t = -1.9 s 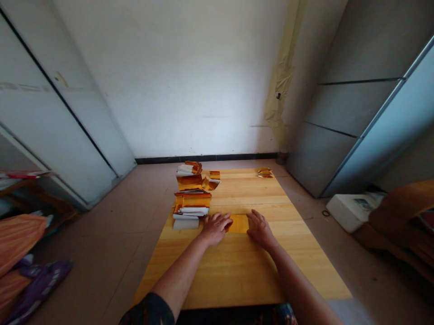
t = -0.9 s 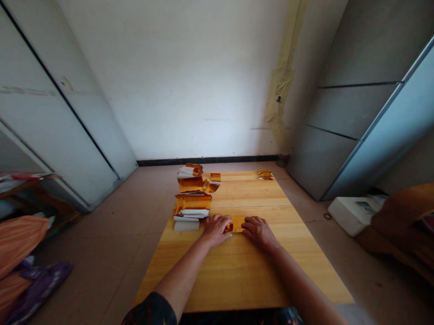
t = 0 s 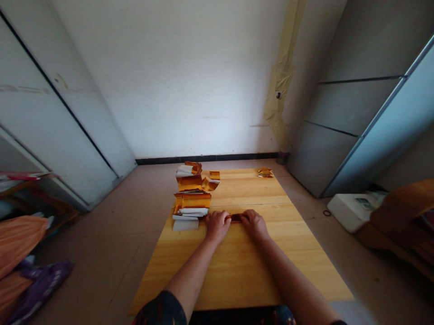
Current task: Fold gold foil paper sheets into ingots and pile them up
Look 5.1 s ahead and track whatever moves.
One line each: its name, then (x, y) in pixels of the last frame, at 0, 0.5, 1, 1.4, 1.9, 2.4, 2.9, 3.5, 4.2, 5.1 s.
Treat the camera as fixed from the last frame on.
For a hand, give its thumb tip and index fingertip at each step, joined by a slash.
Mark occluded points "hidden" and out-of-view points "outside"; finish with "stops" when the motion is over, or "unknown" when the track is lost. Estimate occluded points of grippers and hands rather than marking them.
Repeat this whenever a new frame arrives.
right hand: (243, 217)/(242, 216) (245, 218)/(243, 211) (245, 215)/(243, 213) (244, 214)/(243, 216) (244, 214)/(244, 215) (241, 218)/(243, 210) (236, 219)/(241, 211) (253, 221)/(248, 210) (247, 221)/(244, 215) (243, 219)/(243, 218)

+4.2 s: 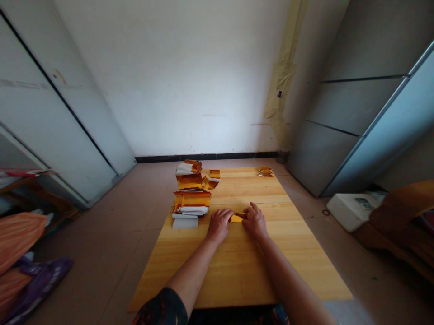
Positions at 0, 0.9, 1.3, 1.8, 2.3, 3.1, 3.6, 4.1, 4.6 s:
gold foil paper sheet with white back: (238, 218) (235, 219) (234, 218) (232, 218) stops
left hand: (225, 221)/(235, 213) (227, 222)/(231, 219) (227, 218)/(228, 210) (225, 220)/(225, 217) (224, 221)/(226, 217) (224, 221)/(225, 217) (223, 216)/(224, 217) (221, 216)/(223, 216) (221, 214)/(221, 213)
right hand: (246, 220)/(244, 213) (243, 218)/(242, 217) (242, 215)/(241, 211) (242, 214)/(239, 209) (239, 214)/(236, 210) (235, 216)/(235, 216) (235, 218)/(234, 217) (236, 217)/(234, 216) (236, 215)/(235, 216)

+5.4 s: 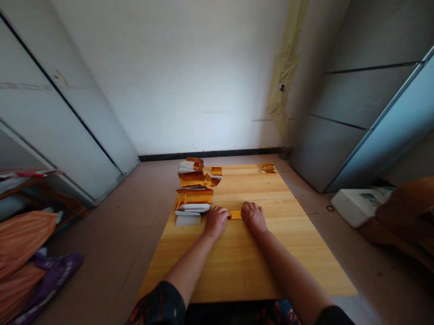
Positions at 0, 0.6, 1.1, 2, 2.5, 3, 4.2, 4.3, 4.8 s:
right hand: (244, 210)/(242, 211) (231, 214)/(241, 209) (244, 216)/(246, 213) (245, 216)/(243, 209) (245, 215)/(241, 211) (246, 218)/(244, 218) (250, 218)/(248, 222) stops

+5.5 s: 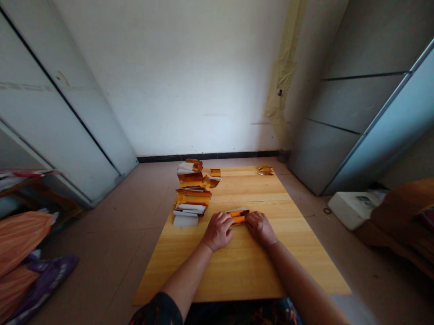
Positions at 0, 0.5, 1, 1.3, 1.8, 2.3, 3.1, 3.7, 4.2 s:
left hand: (230, 229)/(234, 225) (228, 218)/(233, 217) (228, 216)/(232, 214) (230, 216)/(232, 215) (233, 220)/(234, 224) (229, 224)/(233, 225) stops
right hand: (246, 221)/(245, 225) (246, 216)/(242, 216) (246, 216)/(245, 214) (247, 216)/(245, 214) (248, 215)/(246, 218) (243, 216)/(243, 215) (248, 218)/(247, 216) (245, 211)/(241, 210) (235, 217)/(236, 215)

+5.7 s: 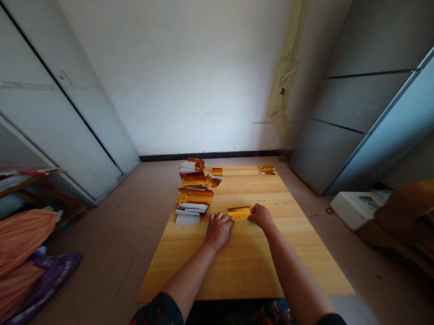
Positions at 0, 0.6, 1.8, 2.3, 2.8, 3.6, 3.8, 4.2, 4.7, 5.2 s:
gold foil paper sheet with white back: (239, 214) (239, 213) (238, 214) (238, 216) (239, 219) (240, 220) (241, 221) (241, 221) stops
left hand: (230, 224)/(235, 224) (227, 225)/(235, 216) (226, 225)/(232, 226) (225, 229)/(231, 230) (230, 231)/(237, 223) (237, 233)/(240, 225) stops
right hand: (252, 217)/(252, 213) (251, 218)/(246, 212) (252, 219)/(247, 219) (251, 223)/(249, 224) (251, 226)/(248, 226) (250, 217)/(248, 203) (248, 215)/(243, 205) (247, 213)/(243, 211) (242, 219)/(235, 215) (242, 221)/(236, 218)

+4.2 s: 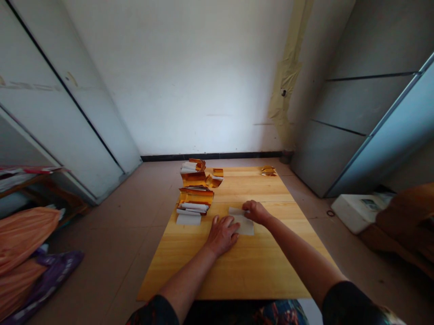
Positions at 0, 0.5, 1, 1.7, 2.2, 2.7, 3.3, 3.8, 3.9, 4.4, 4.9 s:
right hand: (248, 214)/(243, 212) (243, 220)/(235, 216) (242, 221)/(237, 219) (251, 221)/(244, 217) (260, 218)/(252, 214) (247, 217)/(244, 219) (239, 216)/(247, 212) (241, 218)/(248, 211) (244, 219)/(250, 211) (259, 213)/(257, 209) (251, 230)/(243, 226)

